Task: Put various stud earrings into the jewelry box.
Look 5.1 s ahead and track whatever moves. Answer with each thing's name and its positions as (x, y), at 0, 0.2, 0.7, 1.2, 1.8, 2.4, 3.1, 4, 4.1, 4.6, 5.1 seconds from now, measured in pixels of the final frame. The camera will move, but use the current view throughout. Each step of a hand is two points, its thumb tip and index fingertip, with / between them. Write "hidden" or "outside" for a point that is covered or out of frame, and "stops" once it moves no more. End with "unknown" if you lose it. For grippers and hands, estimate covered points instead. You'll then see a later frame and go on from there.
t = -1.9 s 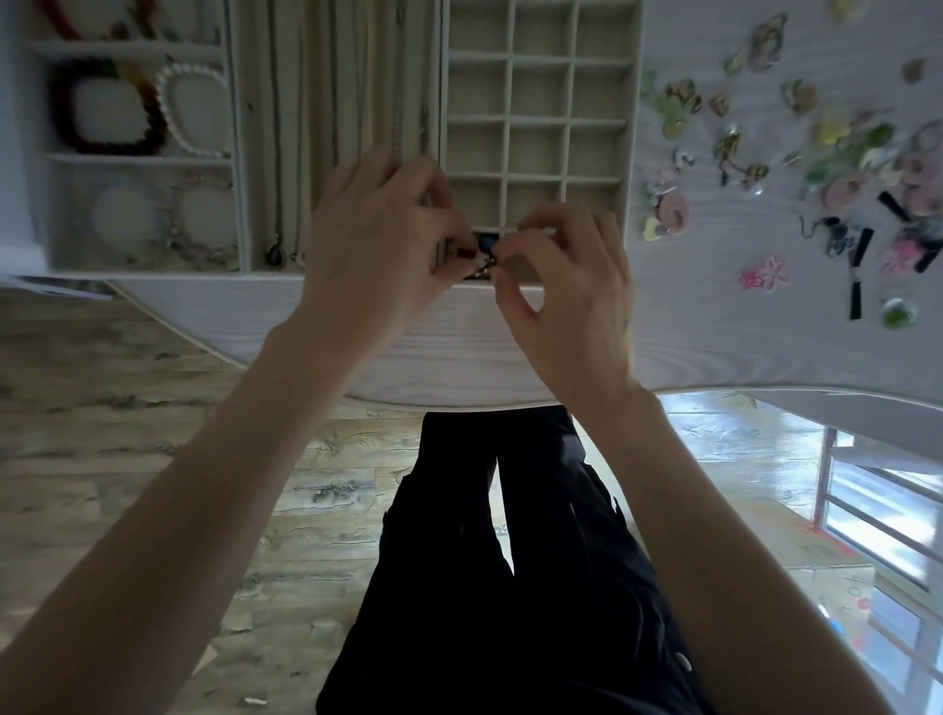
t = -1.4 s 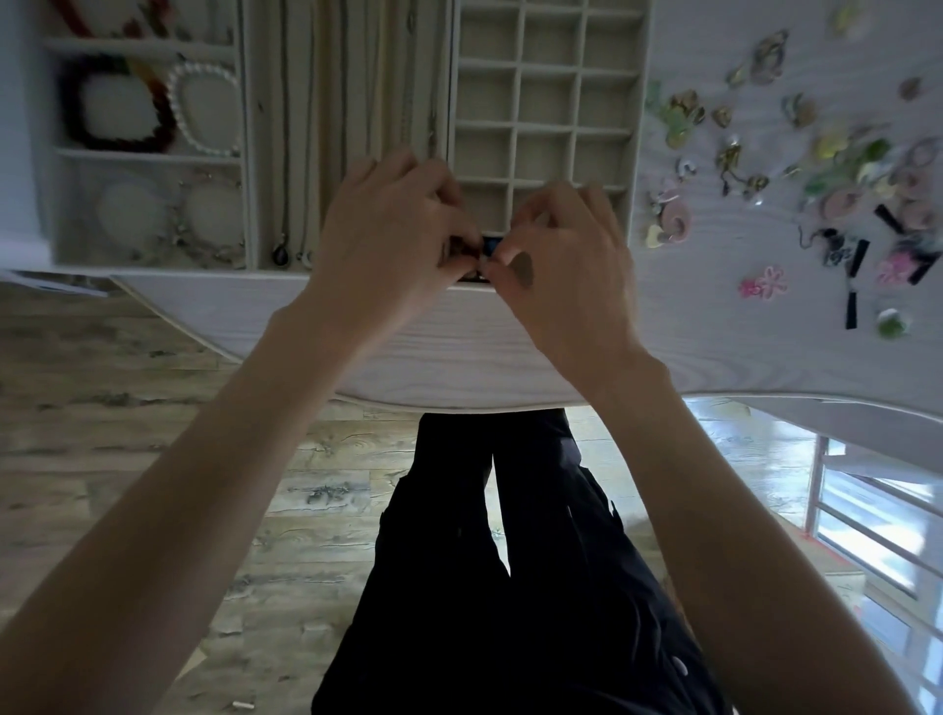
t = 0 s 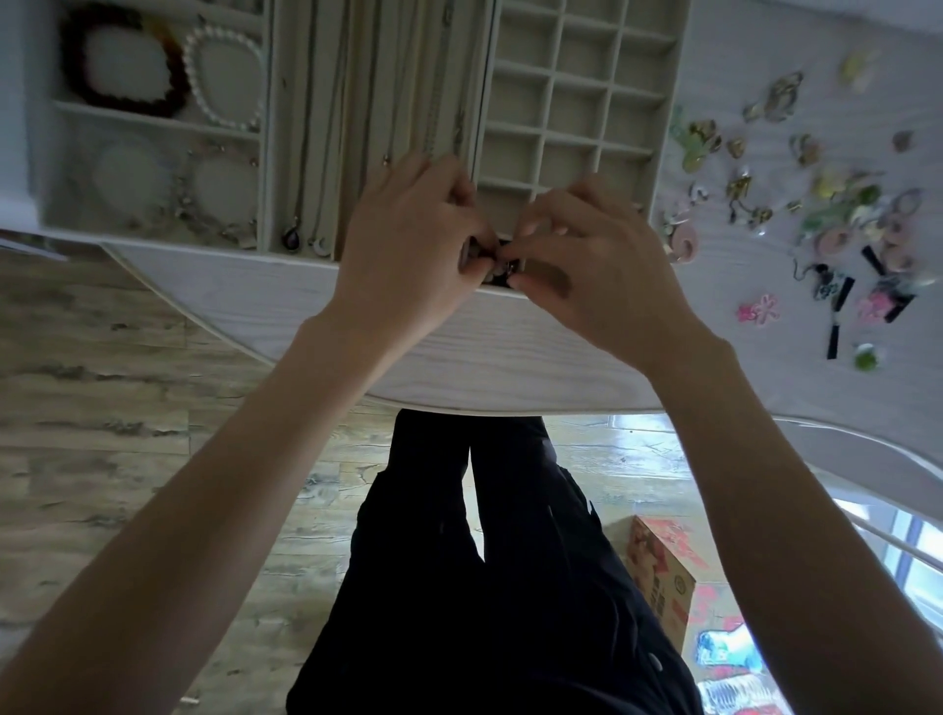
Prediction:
black ribbon dangle earring: (831, 293) (831, 293) (831, 293) (831, 293) (831, 293) (831, 293) (831, 293) (831, 293) (831, 293) (827, 280) outside
left hand: (486, 254)/(479, 245) (491, 253)/(478, 246) (486, 255)/(476, 242) (485, 258)/(474, 246) (484, 253)/(472, 245) (485, 261)/(477, 243) (485, 256)/(473, 245) (805, 316)/(823, 275) (815, 292)/(821, 252) (828, 275)/(817, 246) outside
right hand: (516, 267)/(509, 252) (505, 271)/(506, 249) (511, 270)/(520, 264) (508, 259)/(518, 262) (495, 260)/(508, 258) (524, 262)/(508, 246) (533, 269)/(518, 257) (855, 363)/(865, 342) (850, 344)/(859, 321) (842, 274)/(847, 245) outside

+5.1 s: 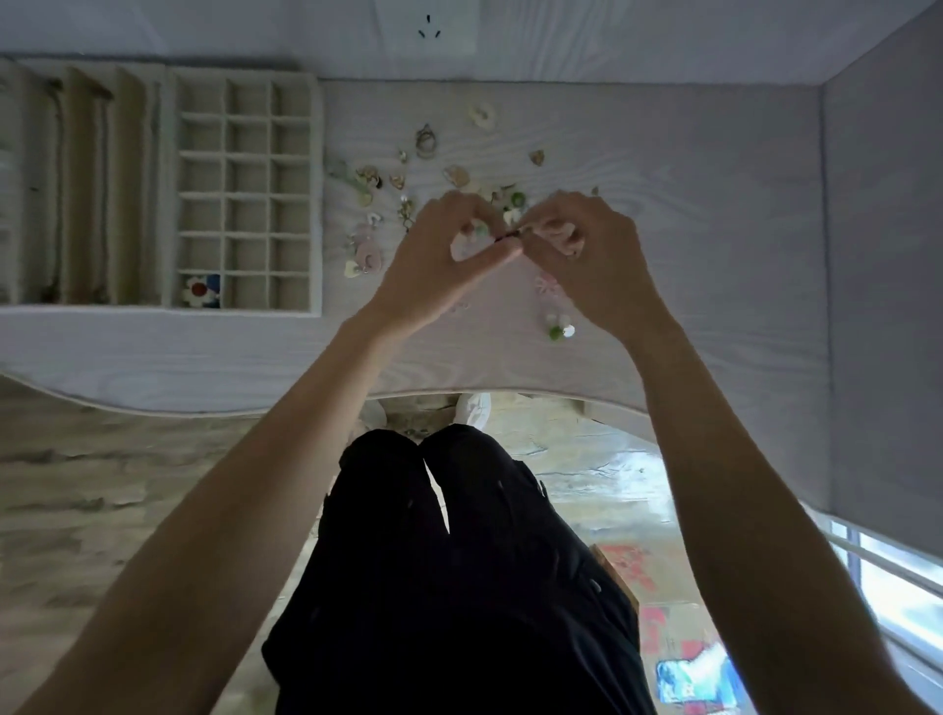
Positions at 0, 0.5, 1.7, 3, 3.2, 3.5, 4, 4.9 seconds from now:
black ribbon dangle earring: (514, 234) (344, 241) (239, 291) stops
left hand: (518, 241)/(505, 236) (342, 282)/(360, 270) (222, 300)/(229, 300) (213, 300)/(238, 292) (217, 306)/(235, 300) (219, 315)/(232, 298) (203, 323)/(234, 303) (507, 275)/(522, 253)
right hand: (520, 233)/(521, 226) (353, 224)/(341, 223) (263, 292)/(264, 292) (279, 303)/(274, 290) (276, 302)/(283, 296) (261, 297)/(281, 292) (261, 291)/(274, 291) (570, 283)/(569, 274)

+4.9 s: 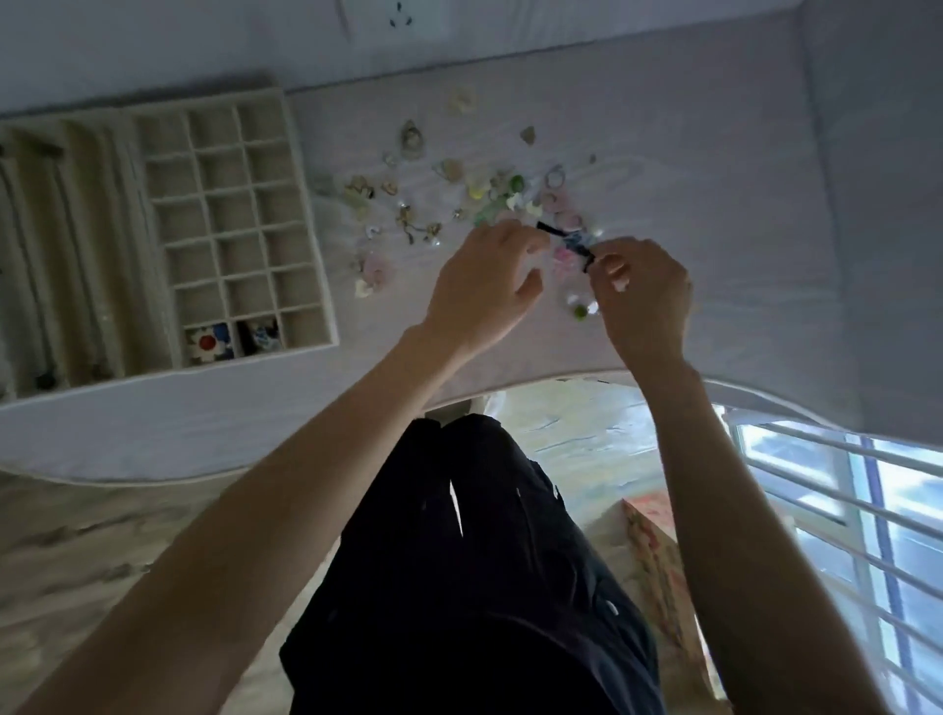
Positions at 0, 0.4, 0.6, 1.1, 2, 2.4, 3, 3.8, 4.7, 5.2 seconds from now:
black ribbon dangle earring: (575, 243) (571, 235) (574, 227) (421, 256) (245, 336) (250, 334) (257, 335) stops
left hand: (532, 264)/(542, 238) (548, 246)/(551, 230) (563, 233)/(556, 218) (402, 256)/(410, 262) (203, 352)/(208, 321) (224, 342)/(226, 327) (234, 338)/(235, 325) (235, 332)/(232, 320) (242, 326)/(242, 326) (240, 330)/(262, 331)
right hand: (596, 260)/(591, 251) (583, 233)/(594, 221) (595, 219)/(601, 215) (438, 284)/(434, 257) (291, 296)/(289, 294) (284, 321)/(282, 317) (297, 320)/(282, 319) (260, 303)/(284, 309) (279, 318)/(299, 336) (299, 339)/(284, 338)

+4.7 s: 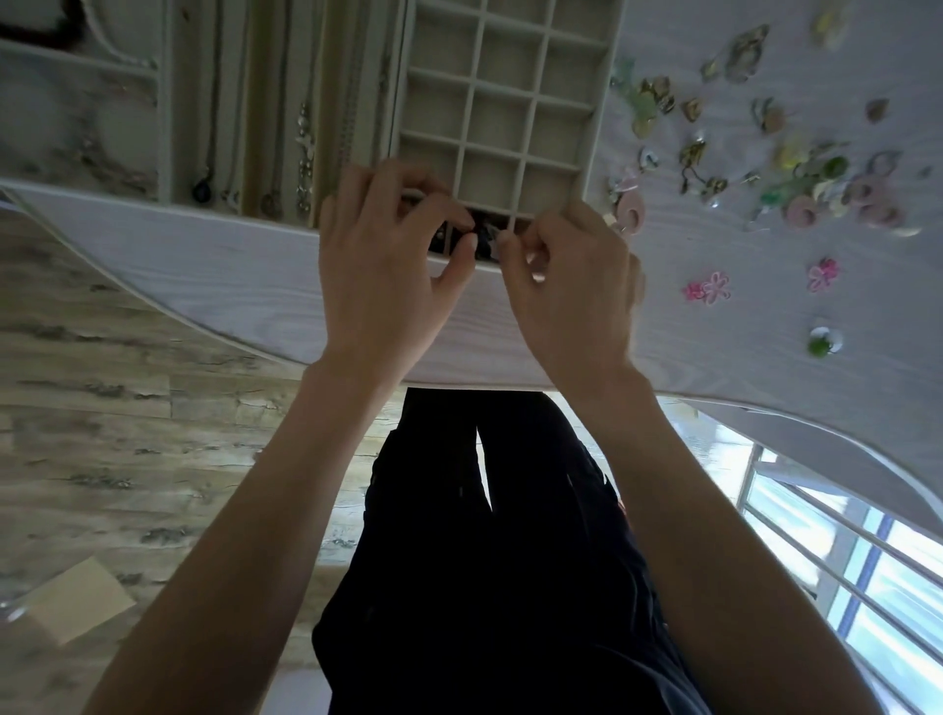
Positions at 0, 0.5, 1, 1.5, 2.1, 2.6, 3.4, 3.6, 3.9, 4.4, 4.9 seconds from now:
green and white bead earring: (822, 342) (822, 342) (822, 342) (822, 342) (822, 342) (822, 342) (822, 342) (822, 342) (822, 342) (862, 303) (555, 254)
left hand: (463, 220)/(457, 219) (459, 224)/(473, 234) (438, 225)/(452, 216) (439, 220)/(444, 214) (442, 238)/(454, 242) (445, 237)/(468, 228) (521, 230)/(538, 211) (719, 304)/(735, 280) (776, 304)/(796, 260) (837, 323)/(867, 243) (554, 256)/(553, 236)
right hand: (511, 227)/(520, 258) (519, 262)/(496, 253) (505, 238)/(501, 237) (485, 235)/(499, 234) (500, 234)/(504, 231) (495, 209)/(500, 211) (676, 262)/(657, 231) (783, 351)/(769, 315) (813, 364)/(829, 330) (876, 302)/(868, 271) (583, 247)/(570, 235)

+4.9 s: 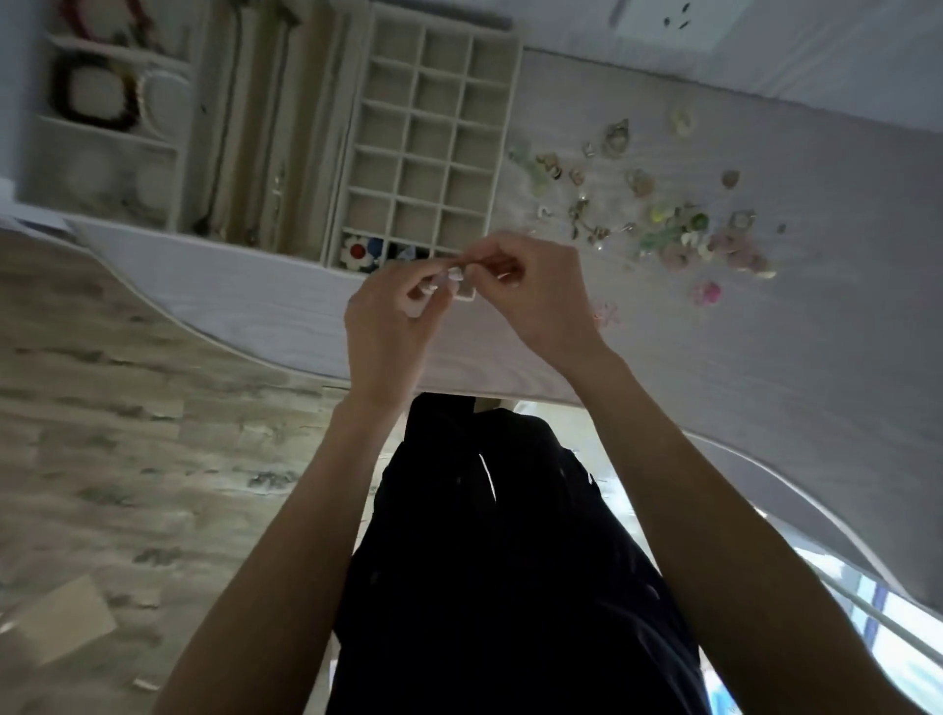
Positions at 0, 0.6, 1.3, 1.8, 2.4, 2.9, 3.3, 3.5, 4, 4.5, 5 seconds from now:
left hand: (451, 278)/(452, 263) (419, 280)/(430, 265) (429, 275)/(435, 266) (449, 256)/(440, 266) (426, 284)/(434, 281) (413, 288)/(428, 282) (411, 287)/(432, 277) (407, 291)/(432, 276) (402, 290)/(431, 276) (518, 277)/(526, 256) (635, 250)/(648, 226)
right hand: (473, 272)/(461, 262) (482, 262)/(483, 266) (450, 266)/(466, 276) (463, 271)/(468, 273) (466, 267)/(471, 267) (454, 258)/(460, 260) (452, 252)/(458, 266) (448, 254)/(456, 266) (453, 258)/(451, 269) (598, 304)/(594, 288) (714, 248)/(705, 241)

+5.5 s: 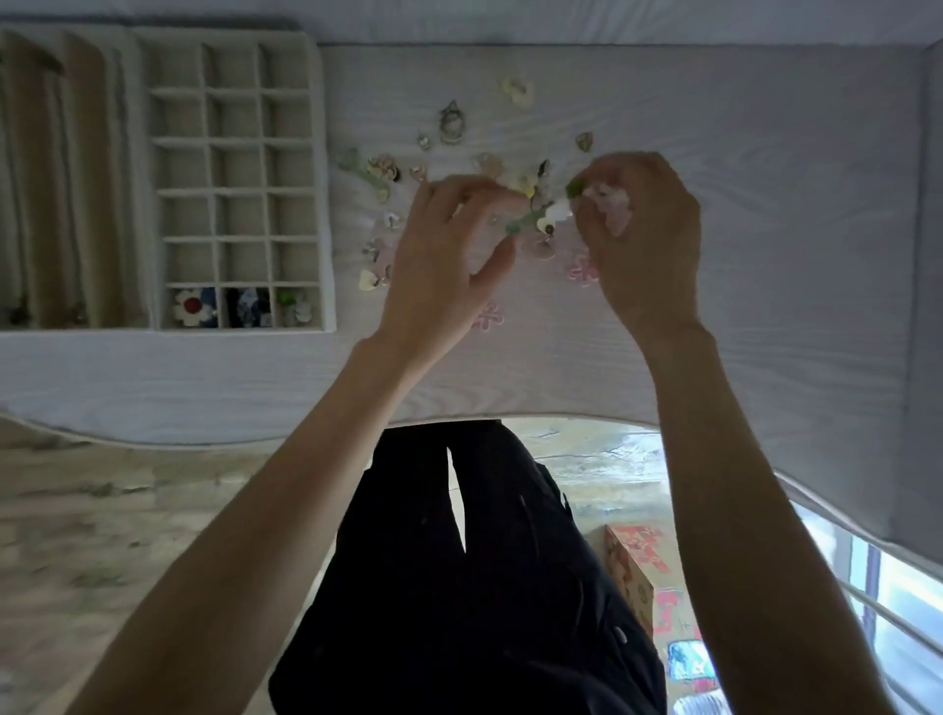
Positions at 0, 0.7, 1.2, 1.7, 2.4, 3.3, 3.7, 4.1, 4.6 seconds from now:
green and white bead earring: (575, 193) (313, 295) (295, 311) (308, 314) (300, 311) (290, 301) (291, 305) (310, 305) (307, 295)
left hand: (511, 232)/(517, 202) (314, 313)/(301, 286) (276, 333)/(270, 312) (293, 321)/(304, 314) (292, 322)/(303, 318) (283, 312)/(287, 318) (281, 318)/(289, 316) (293, 295)/(297, 289) (304, 291)/(295, 289)
right hand: (583, 195)/(579, 183) (318, 299)/(313, 292) (328, 276)/(323, 274) (316, 300)/(325, 303) (309, 291)/(316, 291) (313, 295)/(322, 294) (303, 284)/(311, 286) (313, 284)/(312, 280) (312, 278)/(313, 278)

